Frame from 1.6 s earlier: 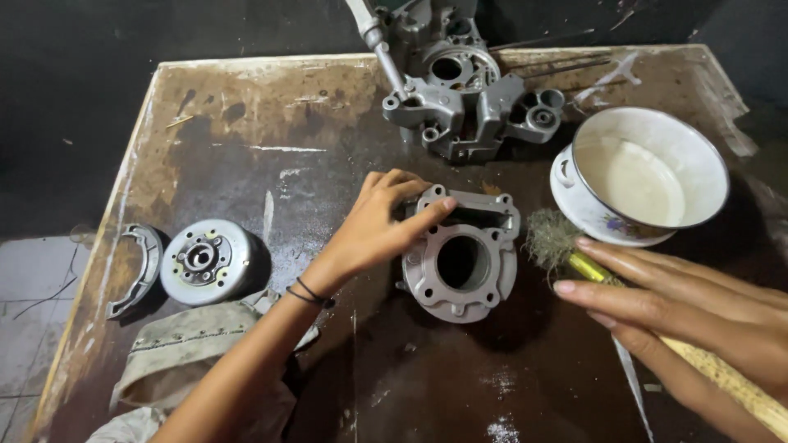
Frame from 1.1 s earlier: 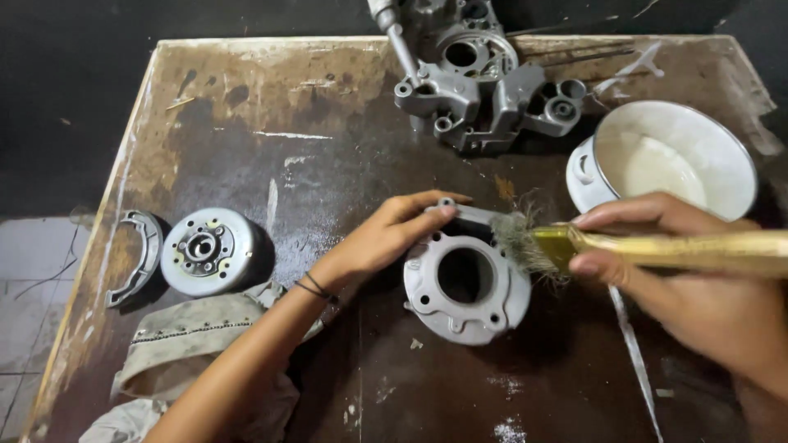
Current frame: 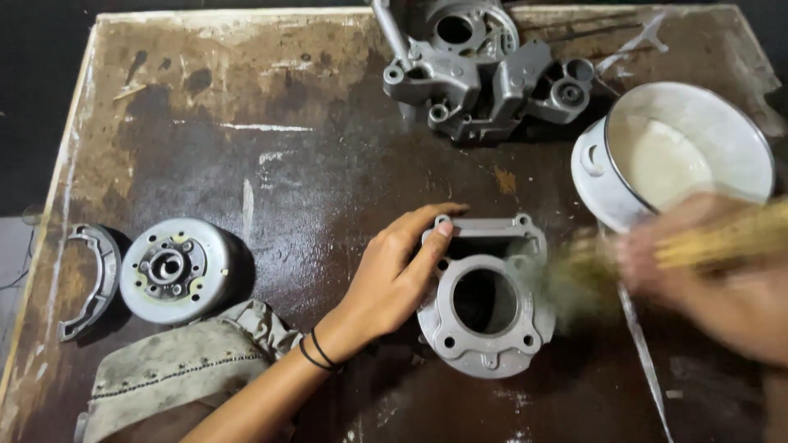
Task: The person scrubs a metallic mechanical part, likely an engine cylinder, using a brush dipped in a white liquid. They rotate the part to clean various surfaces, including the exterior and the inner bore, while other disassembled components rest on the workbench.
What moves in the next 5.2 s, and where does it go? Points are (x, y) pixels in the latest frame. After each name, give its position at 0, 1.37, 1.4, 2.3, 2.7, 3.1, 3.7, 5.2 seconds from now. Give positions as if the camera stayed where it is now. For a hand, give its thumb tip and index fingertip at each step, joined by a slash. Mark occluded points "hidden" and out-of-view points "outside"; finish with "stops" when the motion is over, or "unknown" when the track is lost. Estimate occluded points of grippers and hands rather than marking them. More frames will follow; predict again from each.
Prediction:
paintbrush with red-tipped wooden handle: (665, 250) (544, 304) (518, 285) (495, 391) (546, 275) (554, 272) (552, 281) (556, 336)
left hand: (446, 224)/(460, 209) (401, 183)/(457, 220) (401, 181)/(459, 220) (369, 174)/(446, 213) (377, 175)/(448, 211) (382, 179)/(445, 217) stops
right hand: (625, 249)/(626, 243) (509, 344)/(500, 319) (494, 341)/(483, 322) (458, 400)/(437, 372) (505, 318)/(497, 318) (515, 302)/(487, 305) (513, 328)/(482, 301) (510, 343)/(487, 324)

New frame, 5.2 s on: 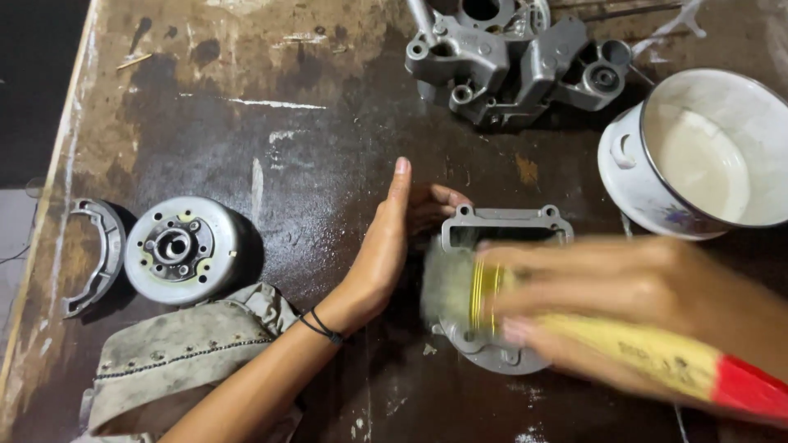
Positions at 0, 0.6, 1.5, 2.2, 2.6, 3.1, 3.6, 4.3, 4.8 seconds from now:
paintbrush with red-tipped wooden handle: (585, 335) (583, 333) (584, 329) (581, 328) (583, 296) (588, 338) (634, 303) (581, 302) (591, 276)
right hand: (533, 341)/(508, 320) (522, 332)/(502, 310) (544, 352)/(521, 340) (536, 354)/(506, 343) (536, 334)/(508, 323) (540, 348)/(508, 338) (612, 314)/(580, 273) (546, 383)/(522, 355) (577, 309)/(526, 268)

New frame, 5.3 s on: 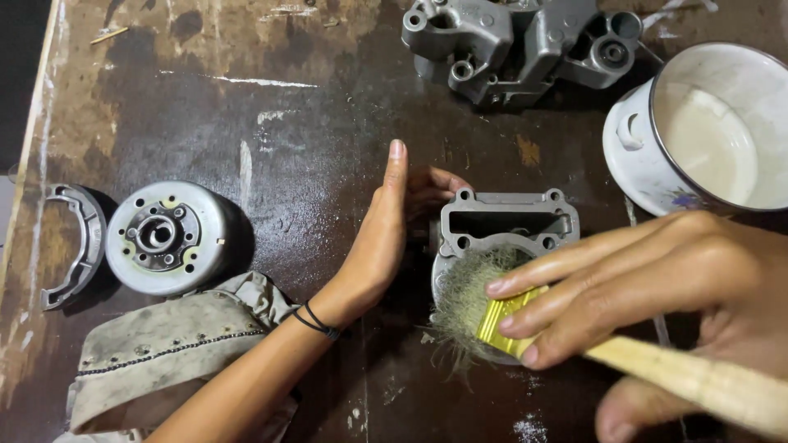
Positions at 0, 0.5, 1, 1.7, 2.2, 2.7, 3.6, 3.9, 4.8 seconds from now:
paintbrush with red-tipped wooden handle: (597, 347) (589, 338) (600, 286) (610, 313) (603, 317) (604, 314) (601, 342) (605, 354) (594, 272)
right hand: (607, 427)/(546, 362) (568, 378)/(519, 344) (578, 319)/(540, 298) (582, 329)/(548, 306) (579, 335)/(538, 308) (579, 339)/(539, 313) (572, 338)/(532, 307) (577, 353)/(536, 324) (570, 290)/(527, 254)

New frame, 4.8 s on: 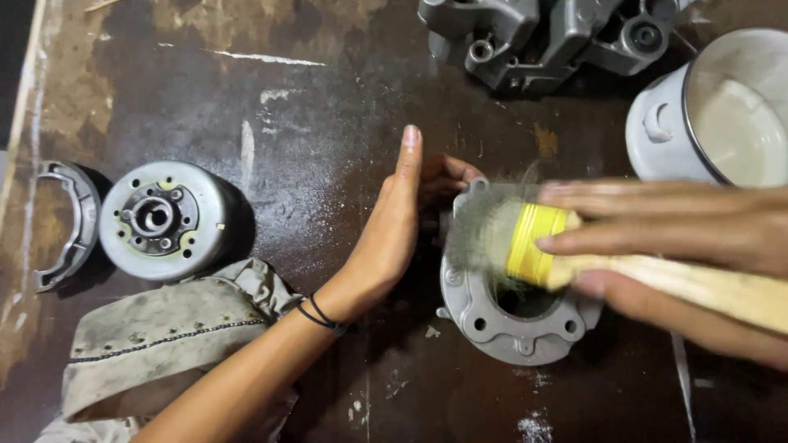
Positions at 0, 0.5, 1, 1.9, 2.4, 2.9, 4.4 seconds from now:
paintbrush with red-tipped wooden handle: (622, 271) (615, 284) (608, 306) (613, 366) (623, 365) (632, 348) (634, 310)
right hand: (593, 288)/(549, 249) (585, 325)/(540, 283) (565, 332)/(521, 286) (574, 357)/(530, 314) (593, 351)/(546, 311) (607, 339)/(561, 297) (611, 349)/(567, 315)

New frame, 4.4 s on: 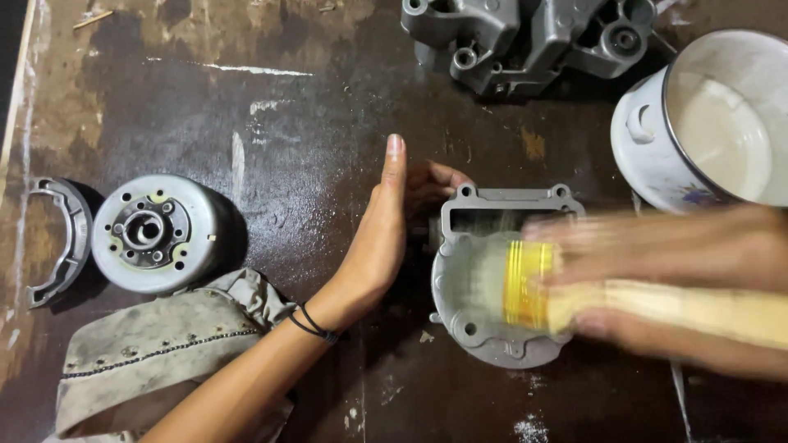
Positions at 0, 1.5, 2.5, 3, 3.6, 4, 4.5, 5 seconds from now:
paintbrush with red-tipped wooden handle: (616, 303) (605, 349) (606, 319) (606, 246) (617, 239) (671, 219) (676, 195) (655, 208)
right hand: (595, 342)/(552, 310) (582, 376)/(533, 333) (586, 311)/(536, 270) (596, 256)/(559, 224) (608, 222)/(563, 187) (666, 228)/(633, 198) (655, 200)/(612, 184) (627, 233)/(591, 207)

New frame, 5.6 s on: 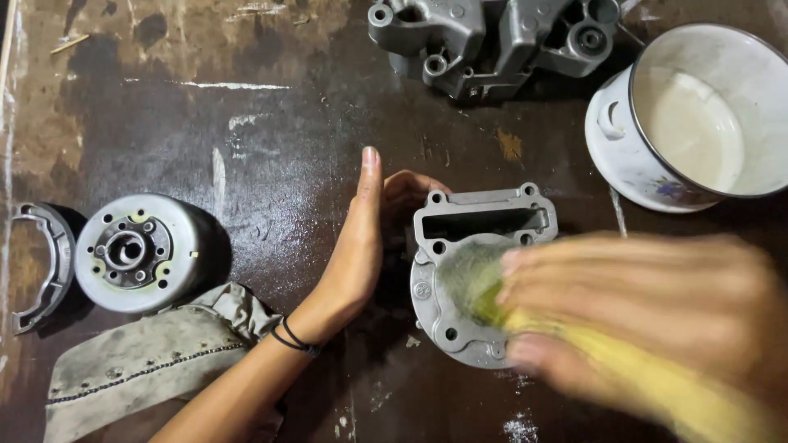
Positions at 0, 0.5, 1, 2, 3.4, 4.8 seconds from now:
paintbrush with red-tipped wooden handle: (579, 345) (647, 273) (602, 288) (569, 284) (566, 218) (534, 331)
left hand: (366, 155)/(445, 206) (373, 158)/(449, 211) (372, 156)/(448, 209) (372, 157)/(452, 209) (382, 161)/(449, 211) (379, 158)/(449, 209)
right hand: (540, 375)/(520, 304) (716, 349)/(620, 248) (566, 302)/(541, 202) (540, 308)/(525, 280) (593, 184)/(549, 217) (558, 385)/(507, 305)

